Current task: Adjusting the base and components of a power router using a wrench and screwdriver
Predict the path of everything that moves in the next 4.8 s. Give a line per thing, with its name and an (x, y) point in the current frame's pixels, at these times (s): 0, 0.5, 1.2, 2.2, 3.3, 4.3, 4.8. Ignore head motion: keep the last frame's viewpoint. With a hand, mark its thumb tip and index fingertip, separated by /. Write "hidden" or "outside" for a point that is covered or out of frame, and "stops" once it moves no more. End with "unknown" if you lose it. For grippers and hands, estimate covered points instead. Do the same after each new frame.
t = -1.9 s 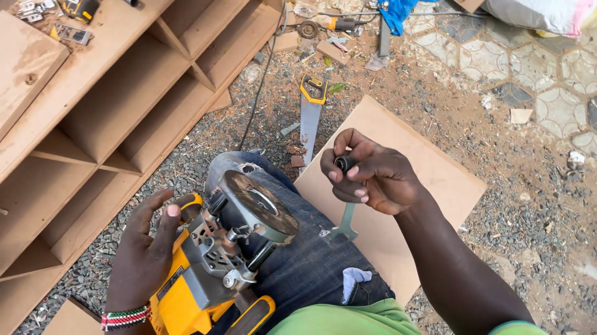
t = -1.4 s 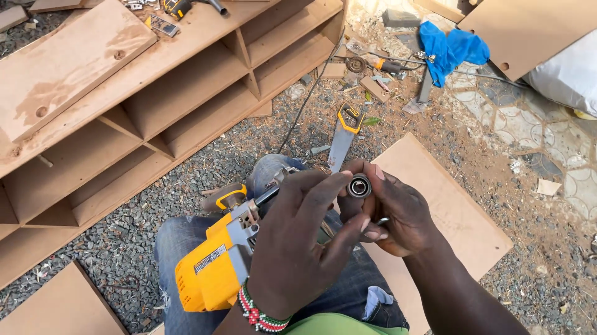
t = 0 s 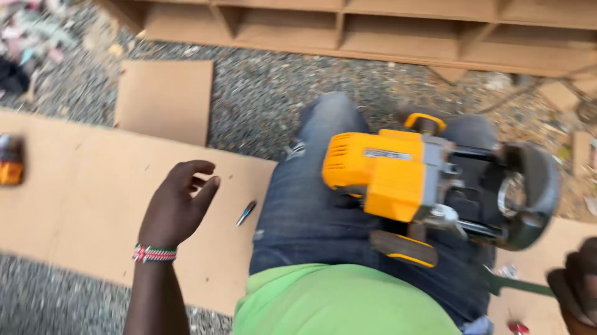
black collet nut: hidden hidden outside outside outside outside (592, 262)
blue router bit: (246, 213) (238, 203) (505, 177) outside outside (591, 267) (575, 280)
flat metal wrench: hidden (488, 249) (529, 252) hidden (534, 269) hidden hidden
left hand: (218, 180)/(209, 168) (243, 205)/(233, 192) (523, 183)/(509, 145) outside outside outside (574, 276)/outside

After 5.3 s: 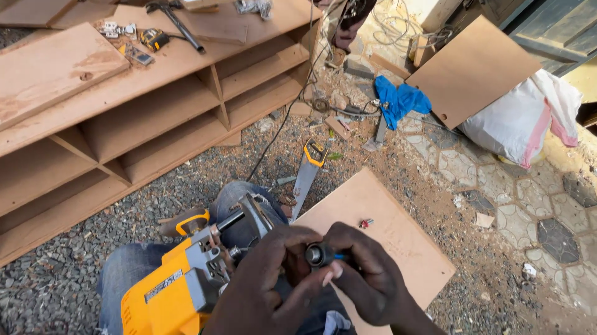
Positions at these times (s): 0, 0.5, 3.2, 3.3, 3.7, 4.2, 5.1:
yellow plunge router: (200, 270) (200, 270) hidden hidden (221, 289) (213, 289) (218, 287)
black collet nut: (317, 254) (355, 248) (301, 239) (302, 228) (295, 224) (265, 238) hidden
blue router bit: (340, 256) hidden (317, 238) (318, 225) (307, 218) (289, 227) (257, 244)
left hand: (331, 271)/(323, 240) (367, 264)/(362, 226) unknown
right hand: (334, 265)/(321, 256) (369, 254)/(356, 245) (314, 242)/(311, 233) (314, 229)/(315, 223) (308, 223)/(302, 216) (279, 232)/(273, 226) (263, 243)/(250, 237)

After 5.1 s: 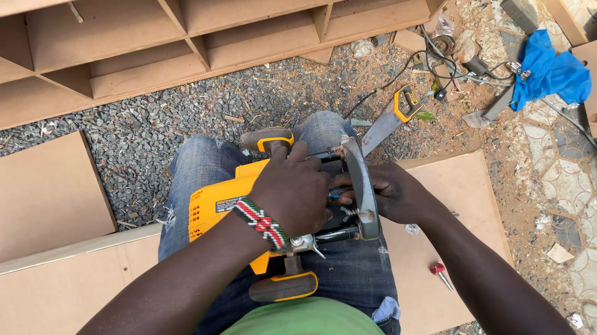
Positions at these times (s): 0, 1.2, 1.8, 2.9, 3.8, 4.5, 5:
yellow plunge router: (280, 219) (283, 226) (280, 227) (281, 217) (287, 230) stops
black collet nut: hidden (319, 196) hidden (320, 203) (327, 218) (326, 218) (319, 218)
blue router bit: (337, 195) (334, 196) (333, 196) (337, 201) (340, 216) stops
left hand: (329, 217)/(319, 190) (323, 200)/(313, 192) (327, 194)/(316, 189) (306, 206)/(309, 161) (318, 227)/(312, 170) (319, 226)/(317, 168) (319, 229)/(314, 165)
right hand: (344, 197)/(332, 185) (352, 197)/(344, 197) (351, 199)/(335, 187) (347, 214)/(326, 193) (333, 214)/(323, 207) (338, 217)/(330, 205) (439, 158)/(430, 163)

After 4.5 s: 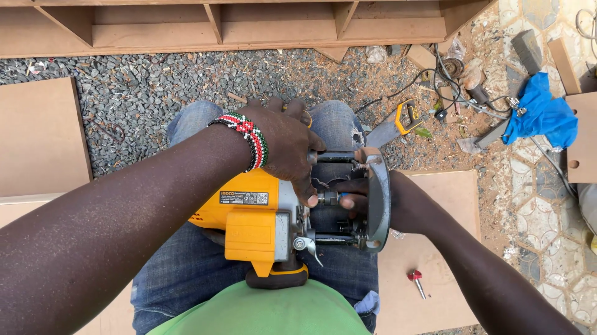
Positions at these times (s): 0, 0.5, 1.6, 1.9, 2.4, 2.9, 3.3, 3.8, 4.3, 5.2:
flat metal wrench: hidden (412, 189) (327, 231) (321, 237) (310, 224) (281, 219) (306, 208) (313, 220) (323, 237) (324, 177)
left hand: (320, 207)/(324, 151) (320, 208)/(323, 147) (313, 205)/(319, 151) (313, 203)/(318, 152) (313, 201)/(321, 149) (312, 205)/(313, 140) (310, 159)/(322, 144) (308, 163)/(326, 147) (312, 170)/(324, 148) (309, 207)/(322, 148)
right hand: (336, 203)/(329, 191) (445, 162)/(435, 166) (419, 233)/(397, 258) (411, 247)/(386, 270) (358, 225)/(349, 250) (289, 164)/(285, 161) (296, 233)/(316, 195) (265, 229)/(264, 191) (307, 254)/(315, 249) (313, 166)/(320, 174)

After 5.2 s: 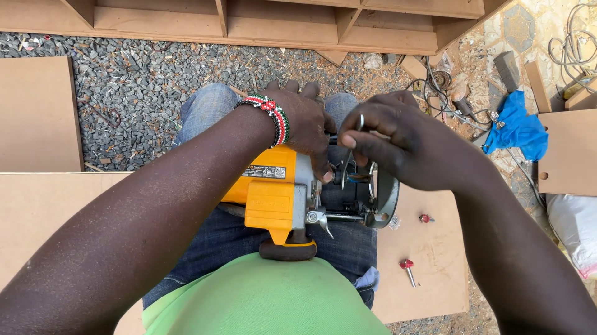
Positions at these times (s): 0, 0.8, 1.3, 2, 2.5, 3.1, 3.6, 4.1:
flat metal wrench: (352, 151) (374, 88) (366, 194) (344, 123) (371, 135) (396, 99) (392, 101) (390, 99)
left hand: (330, 184)/(338, 135) (333, 179)/(341, 129) (332, 179)/(340, 137) (339, 161)/(323, 133) (331, 184)/(338, 138) (336, 180)/(329, 136) (331, 172)/(317, 135) (330, 175)/(316, 138)
right hand: (345, 139)/(347, 150) (383, 47)/(373, 82) (368, 217)/(357, 204) (336, 80)/(338, 110) (375, 138)/(367, 112) (342, 149)/(356, 139) (337, 178)/(360, 151) (344, 169)/(365, 151)

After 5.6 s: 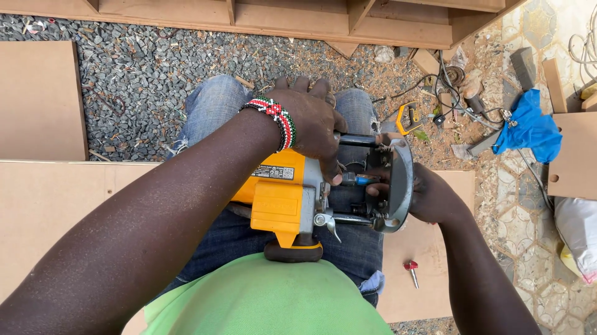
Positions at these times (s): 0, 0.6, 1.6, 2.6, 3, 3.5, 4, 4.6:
flat metal wrench: hidden hidden (406, 99) (391, 93) (389, 93) (400, 88) (481, 113) (385, 218)
left hand: (348, 177)/(347, 131) (347, 184)/(349, 132) (341, 172)/(330, 139) (337, 170)/(322, 133) (335, 172)/(322, 129) (345, 184)/(328, 134) (339, 185)/(350, 128) (339, 187)/(349, 132)
right hand: (374, 190)/(365, 181) (370, 191)/(363, 183) (344, 179)/(370, 152) (345, 156)/(364, 148) (342, 162)/(362, 149) (347, 138)/(361, 144) (465, 41)/(433, 118) (358, 220)/(382, 236)

